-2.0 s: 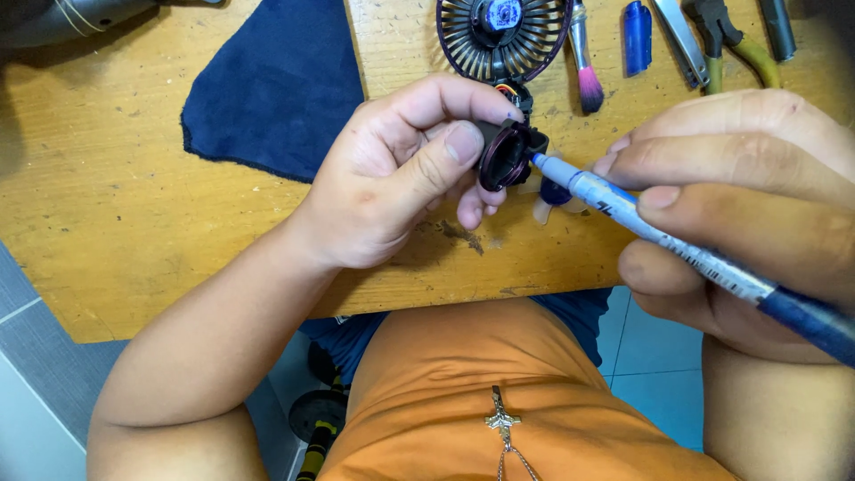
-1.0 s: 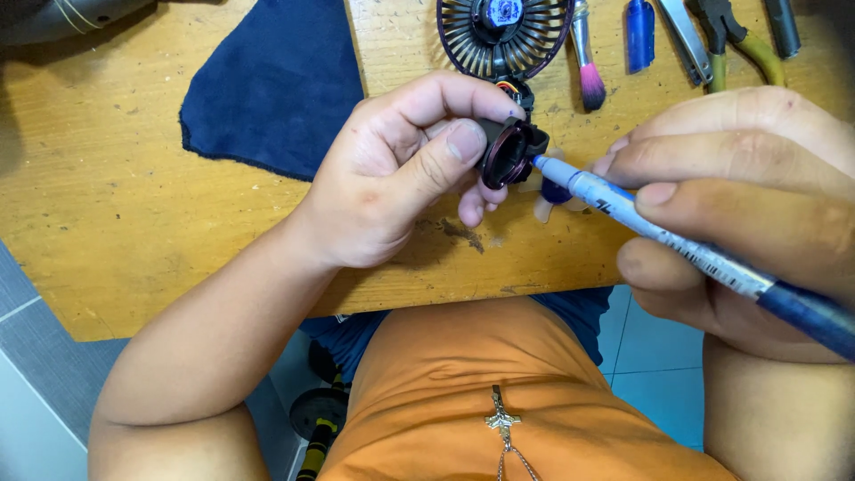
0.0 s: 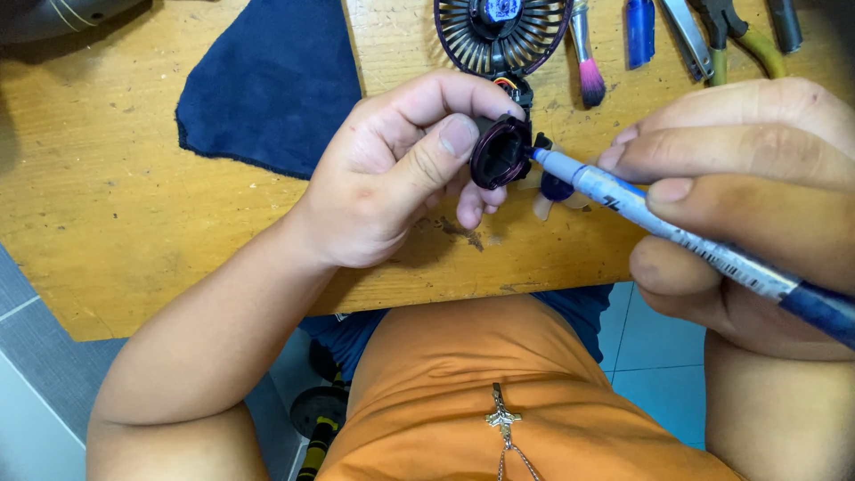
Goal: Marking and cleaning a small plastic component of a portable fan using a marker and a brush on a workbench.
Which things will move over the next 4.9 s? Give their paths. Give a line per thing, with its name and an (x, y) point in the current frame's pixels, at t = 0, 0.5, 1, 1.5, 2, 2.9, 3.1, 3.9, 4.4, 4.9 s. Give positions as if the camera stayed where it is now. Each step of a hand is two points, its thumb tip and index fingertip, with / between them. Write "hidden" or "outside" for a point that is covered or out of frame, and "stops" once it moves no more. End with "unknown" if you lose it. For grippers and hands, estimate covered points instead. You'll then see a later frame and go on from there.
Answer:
blue marker pen: (705, 249) (706, 257) (704, 265) (700, 271) (703, 268) (699, 273) (703, 276) (689, 263) (697, 266) (704, 271)
left hand: (466, 132)/(510, 114) (465, 135)/(509, 120) (465, 133)/(514, 122) (465, 136)/(513, 125) (464, 136)/(513, 128) (466, 131)/(516, 130) (465, 129)/(513, 122) (477, 141)/(515, 128) (473, 136)/(517, 133) (472, 133)/(520, 139)
right hand: (645, 256)/(672, 204) (648, 280)/(663, 209) (645, 277)/(669, 216) (631, 263)/(658, 221) (639, 256)/(661, 225) (629, 275)/(654, 226) (640, 304)/(660, 230) (623, 278)/(645, 213) (633, 252)/(653, 224) (642, 264)/(663, 228)

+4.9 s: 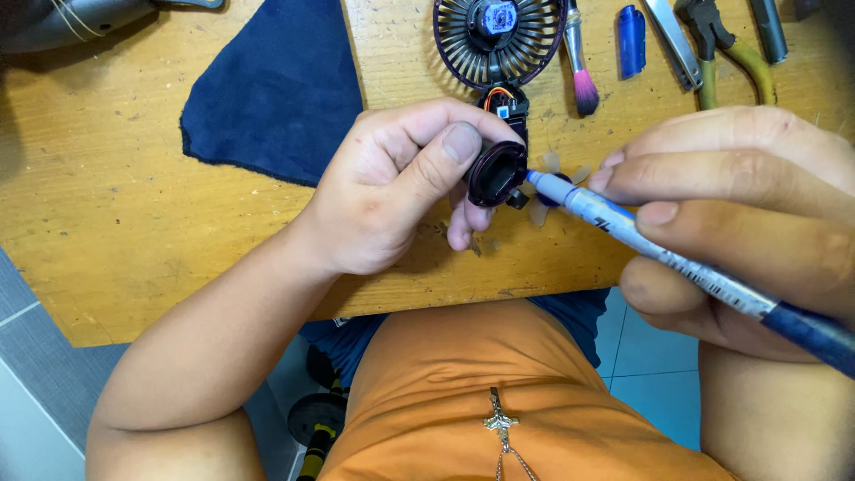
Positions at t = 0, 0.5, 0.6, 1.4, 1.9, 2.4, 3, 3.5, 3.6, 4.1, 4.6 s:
blue marker pen: (693, 270) (690, 272) (694, 277) (709, 246) (719, 269) (731, 271) (739, 260) (761, 262) (769, 258) (752, 258) (710, 244)
round black and purple plastic fan part with clip: (497, 174) (494, 171) (496, 174) (492, 144) (493, 130) (486, 116) (494, 128) (502, 122) (501, 122) (491, 132) (493, 145)
left hand: (469, 138)/(515, 145) (464, 134)/(510, 144) (465, 138)/(513, 147) (466, 116)/(507, 121) (459, 109)/(492, 93) (447, 102)/(485, 76) (456, 122)/(496, 88) (463, 125)/(503, 84) (463, 128)/(500, 88) (452, 136)/(501, 105) (459, 141)/(507, 111)
right hand: (634, 264)/(654, 229) (627, 282)/(653, 231) (630, 301)/(657, 229) (649, 259)/(658, 193) (669, 287)/(673, 214) (680, 289)/(684, 210) (697, 280)/(701, 201) (721, 276)/(729, 204) (724, 274)/(732, 201) (701, 275)/(718, 210) (649, 265)/(666, 199)

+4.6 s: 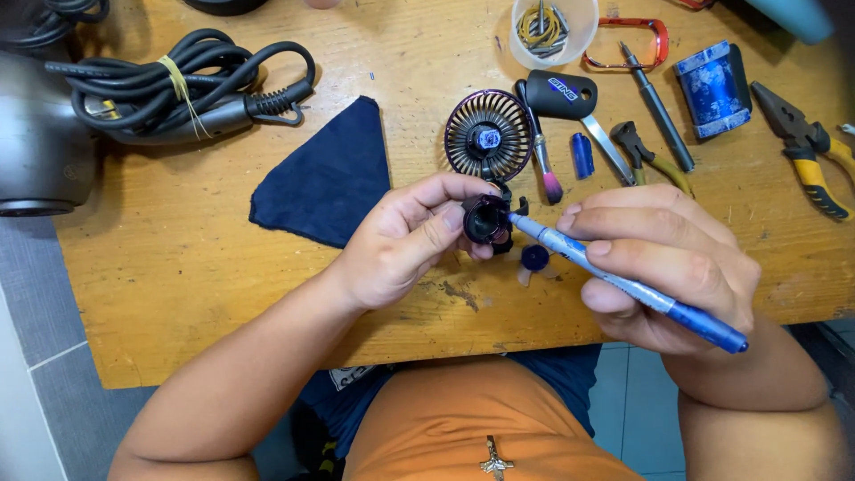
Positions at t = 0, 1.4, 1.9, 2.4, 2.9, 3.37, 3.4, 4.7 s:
blue marker pen: (625, 279) (668, 288) (640, 293) (621, 293) (649, 288) (656, 292) (656, 291) (649, 290)
round black and purple plastic fan part with clip: (485, 219) (485, 221) (492, 228) (496, 228) (492, 225) (494, 223) (494, 225) (501, 228)
left hand: (461, 215)/(495, 197) (461, 217)/(495, 199) (467, 225)/(496, 202) (473, 226)/(498, 202) (465, 234)/(479, 206) (466, 239)/(476, 208) (467, 240)/(476, 208) (474, 239)/(488, 207)
right hand: (589, 294)/(597, 252) (624, 276)/(647, 265) (598, 302)/(606, 262) (573, 297)/(579, 260) (602, 294)/(611, 256) (619, 306)/(614, 262) (621, 307)/(615, 262) (605, 299)/(612, 255)

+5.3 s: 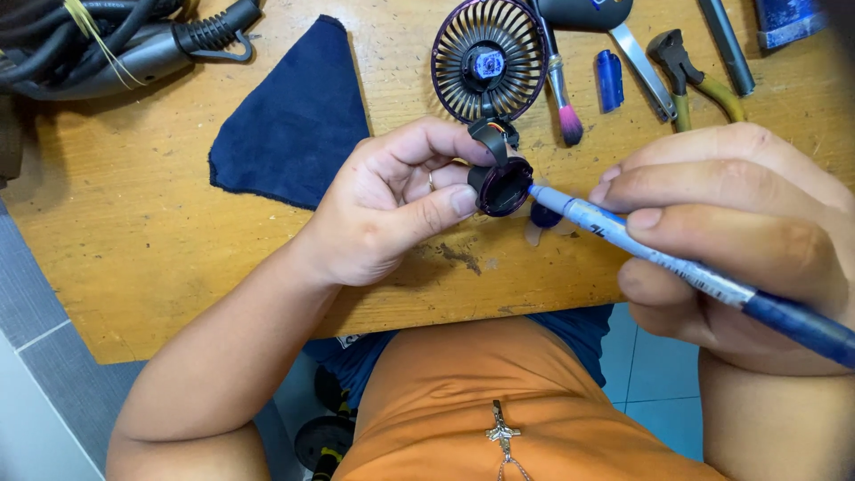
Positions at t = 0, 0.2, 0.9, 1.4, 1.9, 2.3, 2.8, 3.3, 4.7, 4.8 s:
blue marker pen: (689, 270) (691, 269) (689, 271) (677, 266) (679, 269) (686, 264) (682, 270) (684, 272) (665, 266) (656, 267)
right hand: (631, 280)/(645, 224) (629, 279)/(646, 224) (631, 278)/(647, 223) (616, 274)/(634, 220) (613, 278)/(637, 223) (628, 274)/(644, 220) (619, 276)/(637, 226) (626, 283)/(635, 230) (599, 280)/(614, 221) (596, 278)/(601, 225)

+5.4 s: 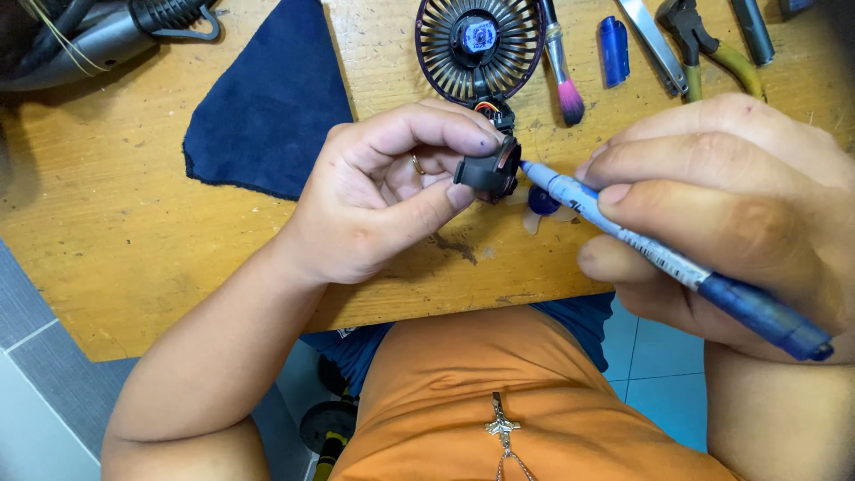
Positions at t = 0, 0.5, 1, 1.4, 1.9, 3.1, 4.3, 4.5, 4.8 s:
blue marker pen: (664, 258) (676, 252) (690, 266) (692, 274) (699, 270) (699, 260) (692, 264) stops
left hand: (466, 188)/(484, 145) (464, 186)/(477, 137) (454, 190)/(471, 143) (455, 193)/(468, 144) (452, 185)/(465, 135) (447, 183)/(468, 126) (444, 176)/(464, 127) stops
right hand: (595, 276)/(603, 201) (604, 270)/(613, 200) (618, 283)/(636, 216) (615, 282)/(636, 217) (623, 287)/(635, 214) (631, 262)/(641, 205) (623, 280)/(638, 213) (619, 286)/(636, 222) (619, 277)/(637, 217)

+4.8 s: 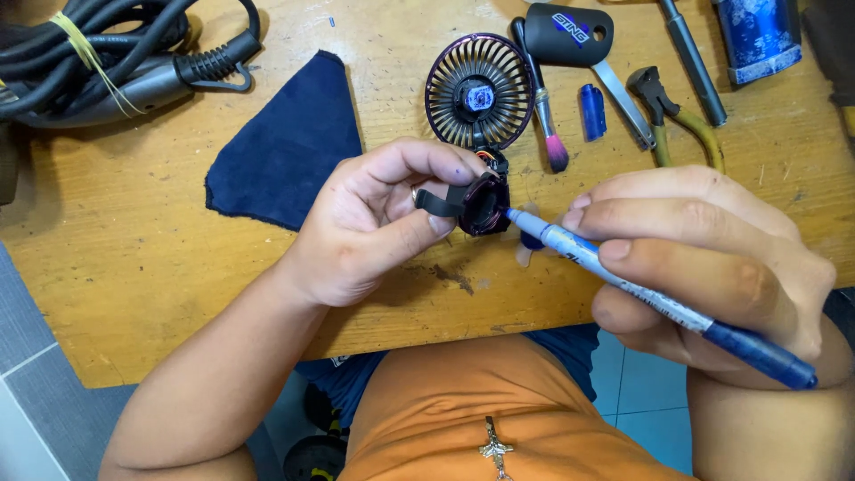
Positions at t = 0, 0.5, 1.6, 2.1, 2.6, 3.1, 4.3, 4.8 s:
right hand: (600, 303)/(613, 253) (612, 306)/(619, 248) (606, 315)/(616, 266) (606, 315)/(613, 260) (602, 313)/(612, 257) (595, 313)/(606, 271) (600, 321)/(608, 262) (599, 318)/(603, 261)

